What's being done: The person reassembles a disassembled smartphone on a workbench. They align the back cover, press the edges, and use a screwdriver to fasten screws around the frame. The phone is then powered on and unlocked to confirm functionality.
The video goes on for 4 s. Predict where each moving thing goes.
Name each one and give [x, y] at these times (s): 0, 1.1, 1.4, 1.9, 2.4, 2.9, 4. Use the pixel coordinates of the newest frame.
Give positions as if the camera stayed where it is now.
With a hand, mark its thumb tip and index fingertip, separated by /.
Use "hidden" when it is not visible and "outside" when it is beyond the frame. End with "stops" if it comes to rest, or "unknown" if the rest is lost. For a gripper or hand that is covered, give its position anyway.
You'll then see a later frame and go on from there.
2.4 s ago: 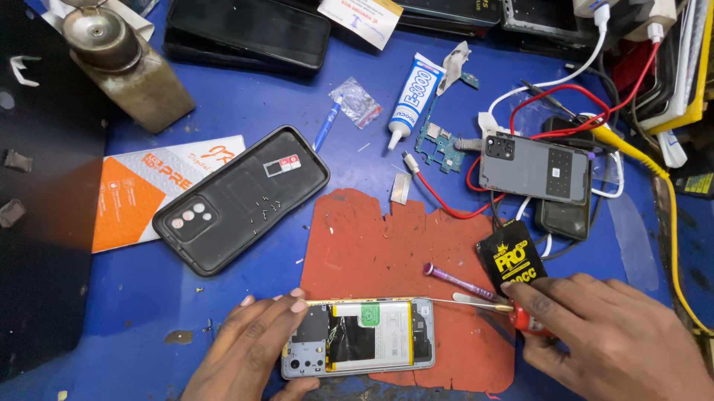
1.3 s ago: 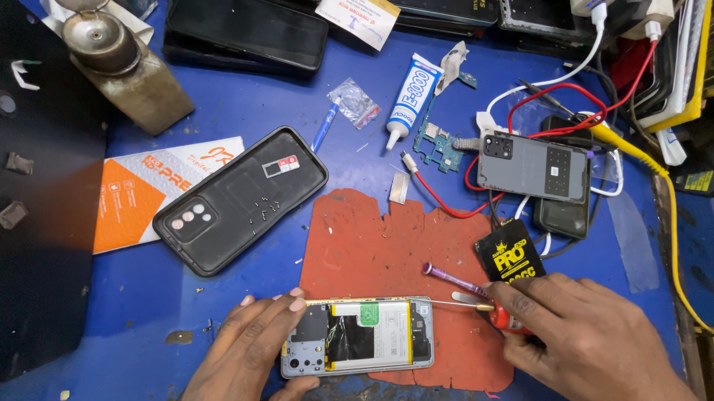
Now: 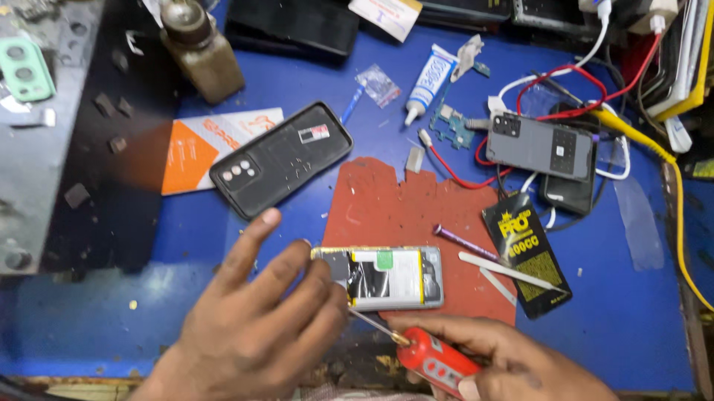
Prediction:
red electric rotary tool: [437, 361] [425, 378] [425, 376] [451, 356] [463, 341] [463, 332] [529, 295]
left hand: [329, 312]/[328, 291] [298, 305]/[292, 297] [279, 292]/[274, 283] [235, 275]/[228, 267] [275, 294]/[266, 271] [298, 304]/[290, 265] [332, 330]/[319, 268]
right hand: [457, 387]/[402, 328] outside/[398, 347] outside/[393, 344] outside/[410, 302] [472, 358]/[434, 297] [490, 381]/[438, 283] [527, 309]/[523, 264]

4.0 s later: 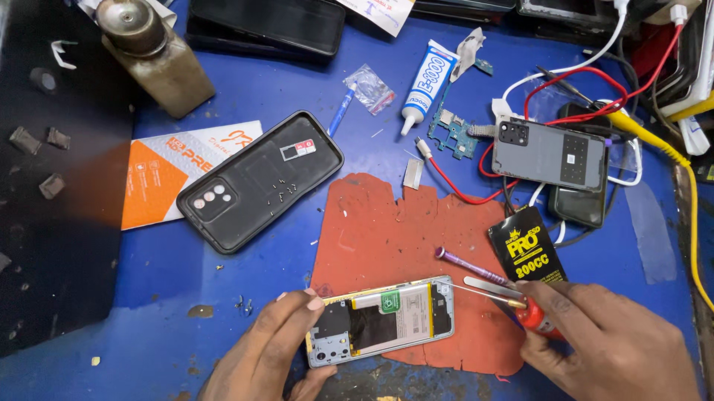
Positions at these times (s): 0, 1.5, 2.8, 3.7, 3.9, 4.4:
opened smartphone with exposed battery: [380, 321] [379, 321] [378, 322] [411, 291] [416, 299] [426, 306]
red electric rotary tool: [540, 319] [507, 329] [490, 340] [462, 377] [454, 391] outside
left hand: [328, 367]/[311, 302] [329, 362]/[308, 306] [330, 368]/[306, 312] [382, 361]/[342, 284] [389, 380]/[351, 298] [404, 386]/[370, 314]
right hand: [537, 333]/[534, 285] [506, 332]/[493, 295] [487, 341]/[487, 301] [450, 379]/[456, 336] [444, 392]/[452, 347] outside/[453, 365]

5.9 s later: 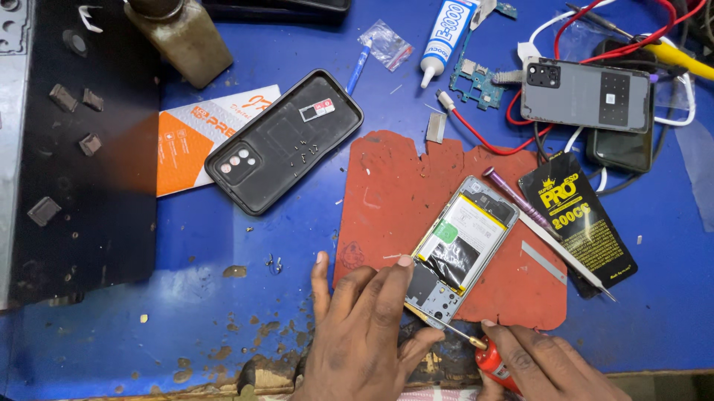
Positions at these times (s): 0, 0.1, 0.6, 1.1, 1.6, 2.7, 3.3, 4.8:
red electric rotary tool: [495, 364] [496, 364] [493, 360] [484, 354] [487, 355] [512, 354] [508, 351] [520, 357]
right hand: [493, 376]/[497, 325] [494, 374]/[499, 324] [489, 362]/[493, 318] [482, 351]/[484, 309] [483, 360]/[485, 315] [512, 366]/[510, 316] [512, 358]/[505, 312] [519, 367]/[515, 317]

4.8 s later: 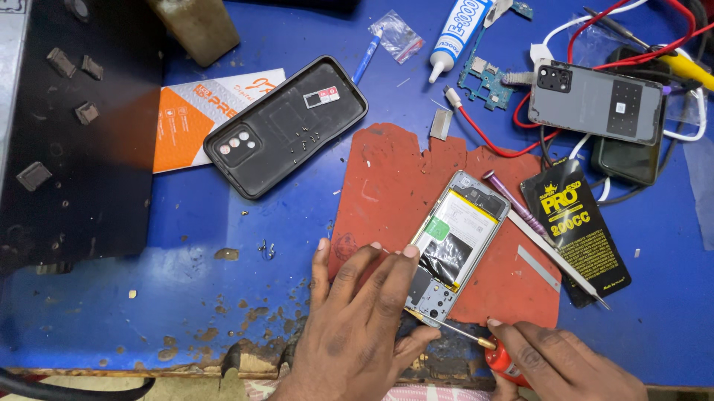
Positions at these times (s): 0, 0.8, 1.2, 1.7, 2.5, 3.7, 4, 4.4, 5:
opened smartphone with exposed battery: [454, 247] [454, 248] [454, 250] [454, 250] [455, 247] [456, 248] [457, 248] [456, 249] [470, 259]
red electric rotary tool: [505, 363] [504, 360] [500, 359] [476, 357] [504, 359] [523, 382] [532, 384] [513, 380] [569, 377]
left hand: [434, 339]/[403, 249] [435, 340]/[403, 249] [435, 340]/[403, 249] [435, 335]/[403, 249] [434, 340]/[403, 248] [435, 341]/[405, 252] [433, 341]/[406, 255] [432, 338]/[405, 256] [440, 345]/[453, 289]
right hand: [503, 373]/[503, 323] [508, 373]/[506, 325] [499, 367]/[498, 321] [479, 353]/[472, 313] [506, 368]/[504, 323] [527, 392]/[523, 341] [530, 396]/[532, 342] [507, 391]/[511, 337] [557, 385]/[564, 335]

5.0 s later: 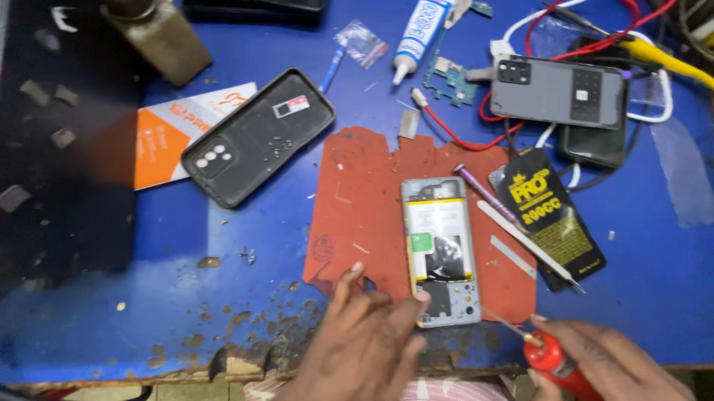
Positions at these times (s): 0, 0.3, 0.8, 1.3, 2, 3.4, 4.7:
opened smartphone with exposed battery: [442, 252] [446, 254] [381, 262] [374, 270] [373, 270] [376, 264] [375, 264]
red electric rotary tool: [556, 363] [570, 363] [540, 363] [525, 365] [530, 365] [541, 362] [527, 361]
left hand: [419, 337]/[424, 281] [402, 295]/[484, 235] [384, 309]/[394, 221] [360, 309]/[350, 225] [364, 310]/[351, 224] stops
right hand: [546, 372]/[548, 322] [554, 382]/[554, 323] [531, 367]/[536, 320] [522, 374]/[522, 323] [524, 373]/[524, 321] [528, 373]/[539, 318] [514, 374]/[521, 318]

